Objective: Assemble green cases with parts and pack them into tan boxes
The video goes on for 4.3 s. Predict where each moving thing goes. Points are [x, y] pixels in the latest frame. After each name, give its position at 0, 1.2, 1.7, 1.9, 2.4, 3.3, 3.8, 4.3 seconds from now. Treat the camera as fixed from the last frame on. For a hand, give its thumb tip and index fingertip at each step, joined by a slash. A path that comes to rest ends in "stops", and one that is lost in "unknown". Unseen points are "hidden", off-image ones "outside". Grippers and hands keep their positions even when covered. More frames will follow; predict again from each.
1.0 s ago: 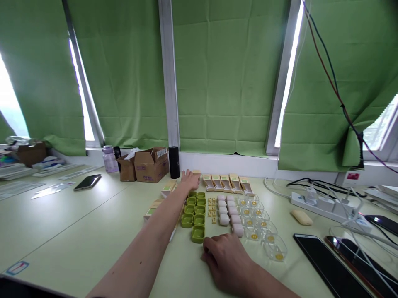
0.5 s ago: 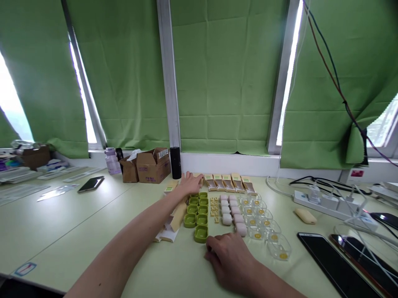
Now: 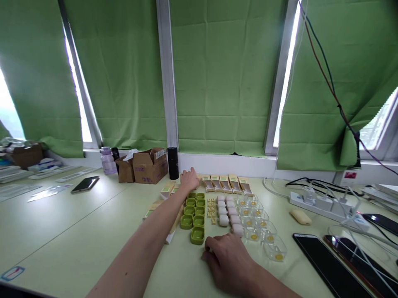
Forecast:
tan cardboard box: [198, 177] [221, 246] [221, 246] [224, 247] [226, 231] [218, 214] stops
left hand: [199, 179]/[195, 172] [204, 238]/[213, 218] [206, 245]/[214, 225] [212, 261]/[216, 227] [221, 247]/[220, 223] [209, 223]/[218, 212] stops
right hand: [208, 254]/[210, 257] [230, 220]/[222, 221] [231, 217]/[225, 219] [234, 213]/[228, 216] [235, 209]/[231, 209] [224, 226]/[218, 202] [223, 227]/[220, 203] [229, 212]/[225, 199]

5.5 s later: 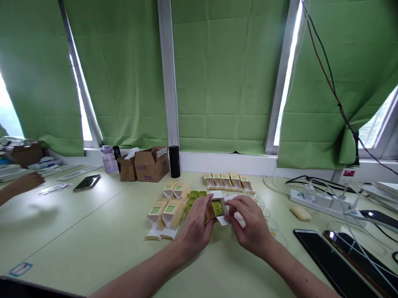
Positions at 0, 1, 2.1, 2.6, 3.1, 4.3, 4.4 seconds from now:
tan cardboard box: [216, 207] [218, 210] [223, 203] [216, 198] [212, 197] [206, 197] [206, 196]
green case lid: [217, 208] [221, 211] [227, 224] [233, 225] [233, 259] [221, 239] [222, 241]
clear plastic case base: hidden hidden [225, 233] hidden hidden [222, 249] [224, 251]
left hand: [210, 217]/[213, 195] [212, 218]/[220, 199] [211, 212]/[220, 196] [201, 205]/[212, 188] [202, 205]/[208, 185] [206, 199]/[202, 183] [205, 197]/[202, 183]
right hand: [231, 213]/[224, 205] [226, 210]/[223, 209] [225, 211]/[232, 217] [228, 214]/[232, 220] [233, 244]/[228, 248] [223, 233]/[217, 236] [225, 236]/[219, 239]

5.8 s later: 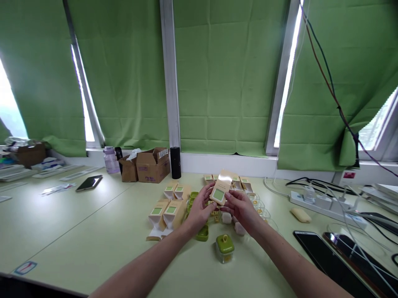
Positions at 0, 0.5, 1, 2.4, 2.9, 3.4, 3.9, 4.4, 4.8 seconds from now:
tan cardboard box: [220, 191] [218, 192] [219, 194] [223, 201] [227, 199] [227, 200] [223, 198] [223, 196] [218, 192]
left hand: [220, 204]/[216, 184] [219, 207]/[215, 187] [219, 212]/[215, 188] [223, 211]/[214, 188] [217, 201]/[214, 202] [220, 205]/[215, 209] [215, 198]/[208, 208] [216, 198]/[212, 201] [203, 195]/[207, 196]
right hand: [224, 193]/[221, 192] [221, 197]/[219, 193] [223, 195]/[221, 195] [224, 194]/[218, 196] [227, 192]/[223, 193] [228, 192]/[224, 193] [225, 195]/[223, 197] [226, 194]/[224, 196] [232, 193]/[236, 189]

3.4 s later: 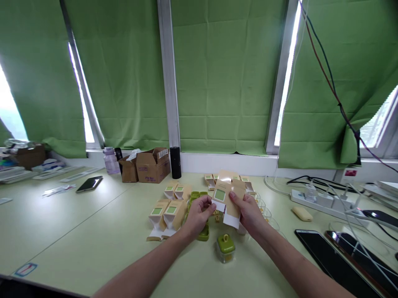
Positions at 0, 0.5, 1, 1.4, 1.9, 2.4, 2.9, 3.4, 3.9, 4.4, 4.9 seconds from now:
tan cardboard box: [228, 199] [223, 197] [224, 195] [218, 191] [221, 193] [195, 170] [197, 175] [200, 180] stops
left hand: [220, 204]/[215, 208] [216, 197]/[209, 207] [217, 198]/[212, 201] [204, 194]/[207, 196] [202, 196]/[210, 198] [190, 170]/[189, 174] [199, 175]/[195, 174] [202, 177]/[198, 175] [205, 175]/[202, 172] [210, 218]/[225, 204] [223, 255]/[237, 236]
right hand: [229, 191]/[225, 193] [225, 194]/[223, 196] [227, 193]/[224, 196] [233, 192]/[236, 188] [245, 187]/[247, 183] [237, 201]/[233, 202] [231, 212]/[227, 214] [228, 215]/[224, 214] [229, 215]/[224, 213] [236, 205]/[231, 202] [235, 205]/[231, 202]

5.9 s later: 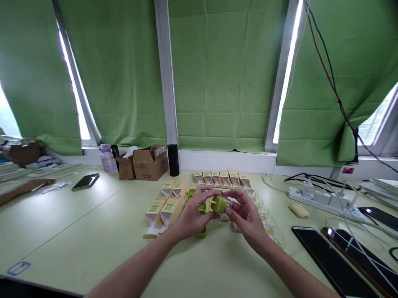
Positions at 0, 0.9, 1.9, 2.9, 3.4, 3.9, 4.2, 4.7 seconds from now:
green case lid: [219, 204] [218, 203] [212, 202] [200, 194] [202, 195] [204, 199] [207, 203] [221, 194]
clear plastic case base: [228, 208] [221, 211] [220, 213] [251, 236] [256, 239] [252, 252] stops
white rounded insert: hidden hidden [217, 208] [207, 195] [208, 195] [210, 196] [213, 202] [228, 197]
left hand: [216, 213]/[222, 195] [212, 196]/[215, 202] [211, 195]/[210, 199] [202, 187]/[200, 194] [204, 190]/[200, 196] [205, 197]/[203, 199] [209, 201]/[206, 205] [203, 189]/[203, 202]
right hand: [226, 209]/[228, 196] [227, 204]/[223, 202] [218, 215]/[222, 199] [261, 238]/[257, 244] [267, 240]/[259, 238] [226, 206]/[214, 195] [220, 205]/[210, 199] [226, 195]/[224, 195]

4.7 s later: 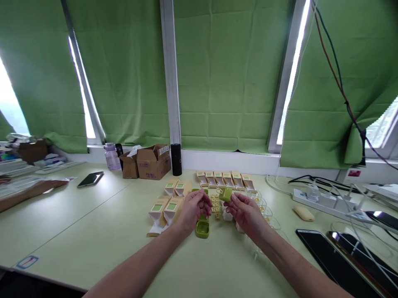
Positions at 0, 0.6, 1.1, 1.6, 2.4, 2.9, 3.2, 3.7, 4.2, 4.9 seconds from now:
green case lid: [226, 195] [223, 199] [219, 201] [217, 203] [217, 204] [216, 204] [218, 203] [219, 201] [211, 192] hidden
white rounded insert: [233, 197] [229, 199] [224, 203] [223, 203] [223, 205] [222, 204] [225, 203] [225, 201] [237, 190] [233, 199]
left hand: [207, 188]/[207, 202] [205, 187]/[209, 196] [218, 199]/[216, 194] [219, 205]/[221, 196] [219, 207]/[222, 198] [216, 203]/[221, 198] [220, 212]/[222, 197] [220, 207]/[220, 195] [212, 196]/[209, 185] unknown
right hand: [231, 196]/[228, 195] [227, 199]/[228, 197] [223, 205]/[223, 199] [228, 208]/[222, 196] [225, 209]/[218, 200] [225, 208]/[217, 199] [226, 207]/[221, 198] [223, 201]/[222, 197] [242, 188]/[237, 190] [230, 204]/[230, 188]

